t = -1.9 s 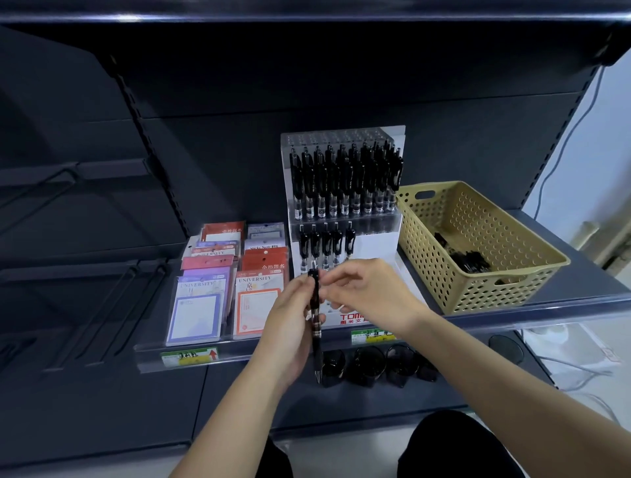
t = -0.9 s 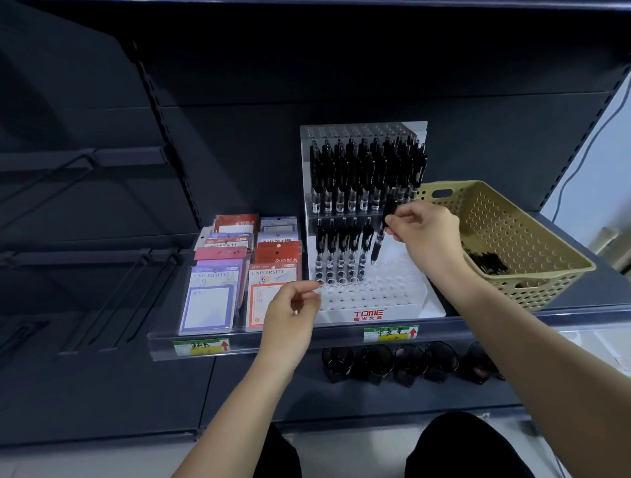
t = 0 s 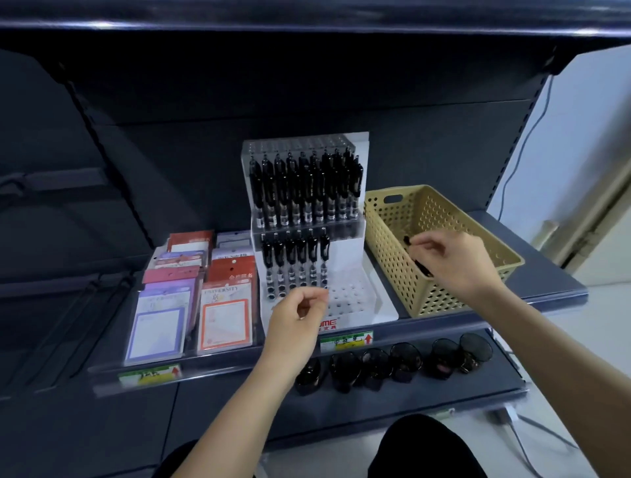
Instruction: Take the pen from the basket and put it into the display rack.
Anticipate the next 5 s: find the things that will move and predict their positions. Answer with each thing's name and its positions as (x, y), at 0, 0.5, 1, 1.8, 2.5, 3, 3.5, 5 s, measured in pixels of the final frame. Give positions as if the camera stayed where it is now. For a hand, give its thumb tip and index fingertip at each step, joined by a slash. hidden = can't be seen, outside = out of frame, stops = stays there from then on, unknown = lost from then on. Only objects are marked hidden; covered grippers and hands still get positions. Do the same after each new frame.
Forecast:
yellow perforated plastic basket: (436, 244) (445, 245) (455, 237) (463, 235) (463, 235) (434, 240) (438, 246) (438, 246)
bunch of black gel pens: hidden hidden hidden (432, 264) (434, 258) (487, 218) (466, 214) (269, 261)
left hand: (326, 293)/(332, 288) (426, 248)/(397, 241) (406, 242)/(390, 226) (418, 254)/(402, 231) (415, 252)/(401, 228) (400, 232)/(397, 233) (421, 217)/(418, 221) (270, 277)/(277, 281)
right hand: (412, 245)/(410, 239) (460, 273)/(447, 272) (466, 305)/(455, 295) (436, 259)/(450, 254) (419, 266)/(430, 274) (469, 208)/(460, 205) (451, 193)/(433, 194) (341, 234)/(341, 244)

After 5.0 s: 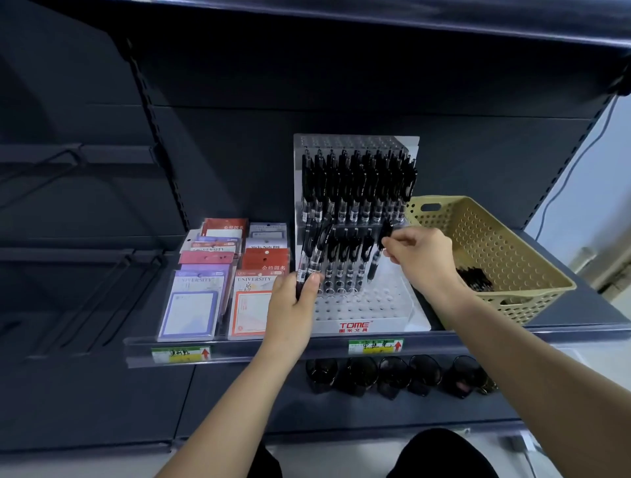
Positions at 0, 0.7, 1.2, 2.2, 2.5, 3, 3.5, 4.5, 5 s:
bunch of black gel pens: (313, 256) (336, 267) hidden hidden hidden hidden hidden hidden hidden
black gel pen: hidden (343, 261) (402, 236) (387, 256) stops
black gel pen: hidden hidden (330, 254) (340, 256) (363, 266) (411, 232) (406, 238) (400, 256) (400, 256)
left hand: (314, 272)/(317, 277) (341, 281)/(351, 288) (335, 274)/(343, 271) (334, 280)/(340, 277) (359, 287)/(367, 291) (357, 281)/(362, 269) (340, 290)/(344, 281) (384, 290)/(391, 280) (484, 259)/(447, 254)
right hand: (387, 237)/(385, 247) (358, 241)/(359, 244) (416, 217)/(415, 223) (400, 240)/(401, 244) (371, 258)/(368, 248) (422, 219)/(424, 222) (415, 222)/(417, 228) (465, 244)/(458, 242) (517, 290)/(507, 293)

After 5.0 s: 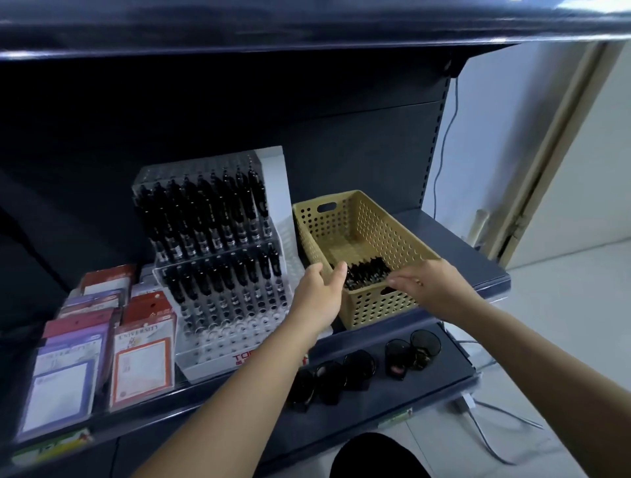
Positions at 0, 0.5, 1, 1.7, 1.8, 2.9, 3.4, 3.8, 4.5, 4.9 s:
yellow perforated plastic basket: (363, 256) (374, 243) (378, 244) (380, 243) (381, 243) (368, 240) (356, 254) stops
bunch of black gel pens: hidden hidden (355, 272) (353, 275) (353, 275) (377, 255) (401, 216) (353, 238) (215, 302) (174, 329)
left hand: (345, 257)/(324, 257) (334, 266)/(316, 244) (343, 282)/(326, 251) (345, 283)/(333, 257) (345, 282)/(330, 254) (334, 263)/(324, 245) (327, 248)/(328, 254) (363, 265)/(328, 230) (227, 358)/(223, 328) (181, 379)/(179, 358)
right hand: (386, 278)/(383, 281) (399, 321)/(396, 318) (352, 284)/(360, 263) (339, 291)/(351, 270) (343, 290)/(352, 270) (362, 256)/(359, 258) (386, 210)/(379, 209) (335, 242)/(326, 239) (183, 334)/(188, 325) (184, 286)/(181, 288)

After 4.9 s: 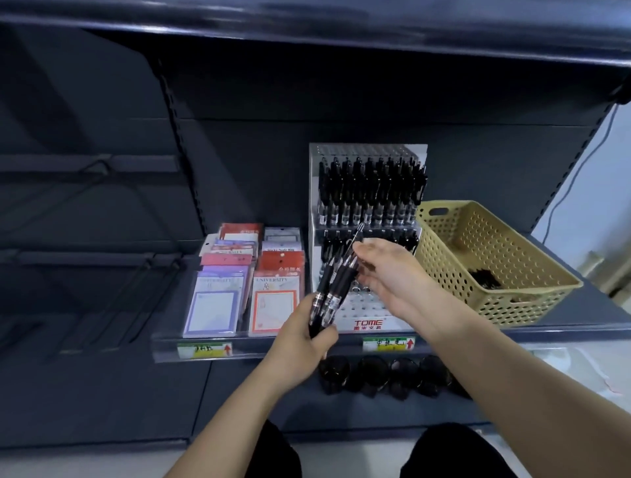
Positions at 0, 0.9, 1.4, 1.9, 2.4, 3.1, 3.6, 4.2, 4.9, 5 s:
bunch of black gel pens: (335, 281) (268, 289) (269, 288) (289, 292) (300, 292) (272, 288) (272, 288) (295, 291) (296, 286) (304, 287)
black gel pen: hidden (331, 248) (325, 264) (324, 266) hidden hidden hidden hidden hidden hidden
black gel pen: hidden hidden hidden hidden (327, 287) (346, 246) (338, 271) hidden hidden hidden
black gel pen: hidden hidden hidden hidden hidden hidden hidden (317, 289) (332, 309) (324, 311)
left hand: (335, 323)/(335, 306) (281, 307)/(272, 320) (280, 299)/(271, 317) (299, 299)/(296, 310) (319, 307)/(314, 311) (286, 296)/(282, 300) (284, 294)/(284, 307) (314, 301)/(312, 309) (327, 304)/(319, 300) (337, 313)/(328, 310)
right hand: (351, 248)/(347, 248) (342, 230)/(340, 232) (330, 251)/(335, 263) (331, 269)/(329, 270) (316, 287)/(325, 292) (350, 232)/(349, 245) (340, 260)/(347, 277) (323, 274)/(324, 274) (325, 274)/(327, 279) (317, 276)/(321, 281)

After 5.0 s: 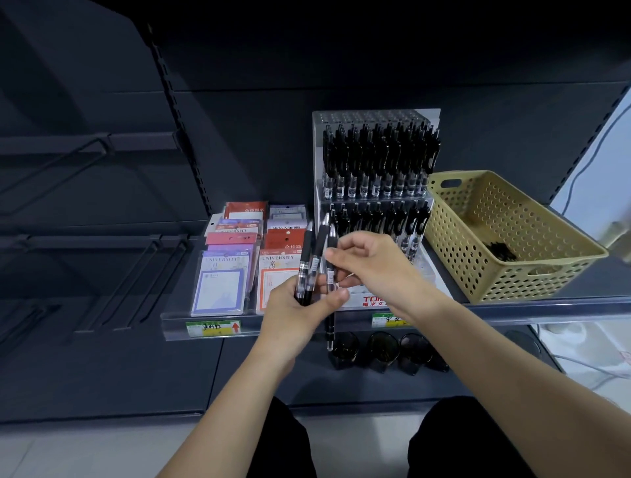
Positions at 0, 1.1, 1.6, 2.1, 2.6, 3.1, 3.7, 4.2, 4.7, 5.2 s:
bunch of black gel pens: (310, 262) (290, 280) (278, 277) (282, 273) (309, 273) hidden hidden hidden hidden hidden
black gel pen: (330, 286) (352, 259) (369, 208) (353, 238) hidden hidden hidden hidden hidden hidden
black gel pen: hidden hidden hidden hidden (321, 272) (349, 279) (346, 292) (381, 226) (369, 231) (364, 242)
black gel pen: hidden hidden hidden hidden (298, 277) (307, 277) (278, 267) (304, 271) (285, 269) (304, 270)
left hand: (344, 288)/(334, 285) (321, 286)/(319, 301) (302, 281)/(302, 302) (292, 277)/(306, 293) (320, 284)/(329, 286) (322, 282)/(334, 304) (307, 275)/(307, 290) (325, 277)/(330, 289) (297, 271)/(314, 290) (293, 276)/(323, 284)
right hand: (323, 251)/(327, 256) (368, 244)/(367, 250) (379, 181)/(382, 184) (355, 224)/(360, 226) (361, 234)/(363, 234) (344, 267)/(347, 276) (359, 299)/(357, 289) (400, 212)/(397, 209) (373, 209)/(374, 211) (369, 232)/(369, 234)

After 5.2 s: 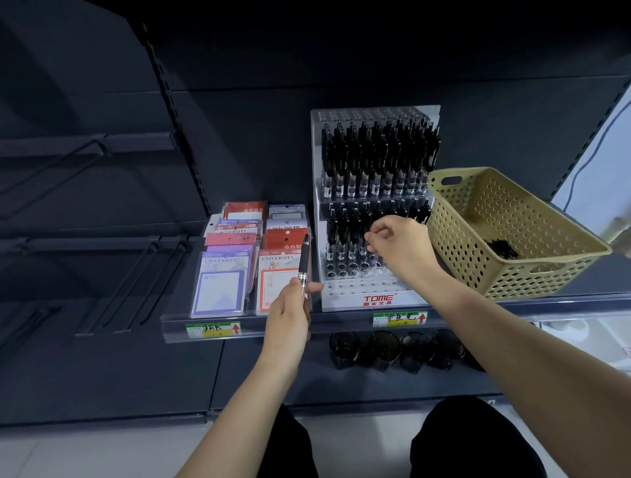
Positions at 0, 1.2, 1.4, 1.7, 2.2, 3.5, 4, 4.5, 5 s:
yellow perforated plastic basket: (510, 233) (510, 233) (510, 233) (510, 233) (510, 233) (517, 230) (541, 221) (543, 217) (547, 216)
black gel pen: (304, 271) (342, 288) (366, 282) (392, 248) (389, 216) hidden hidden hidden hidden
left hand: (293, 277)/(323, 285) (335, 278)/(333, 276) (357, 293)/(350, 289) (369, 305)/(358, 291) (329, 286)/(329, 271) (503, 252)/(482, 233) (495, 245)/(467, 224) (499, 278)/(484, 234) (495, 281)/(485, 232)
right hand: (369, 231)/(369, 234) (364, 309)/(368, 301) (389, 280)/(391, 276) (410, 238)/(405, 239) (395, 199)/(396, 204) (545, 246)/(540, 260) (551, 273)/(573, 299) (532, 262)/(545, 251) (500, 260)/(538, 229)

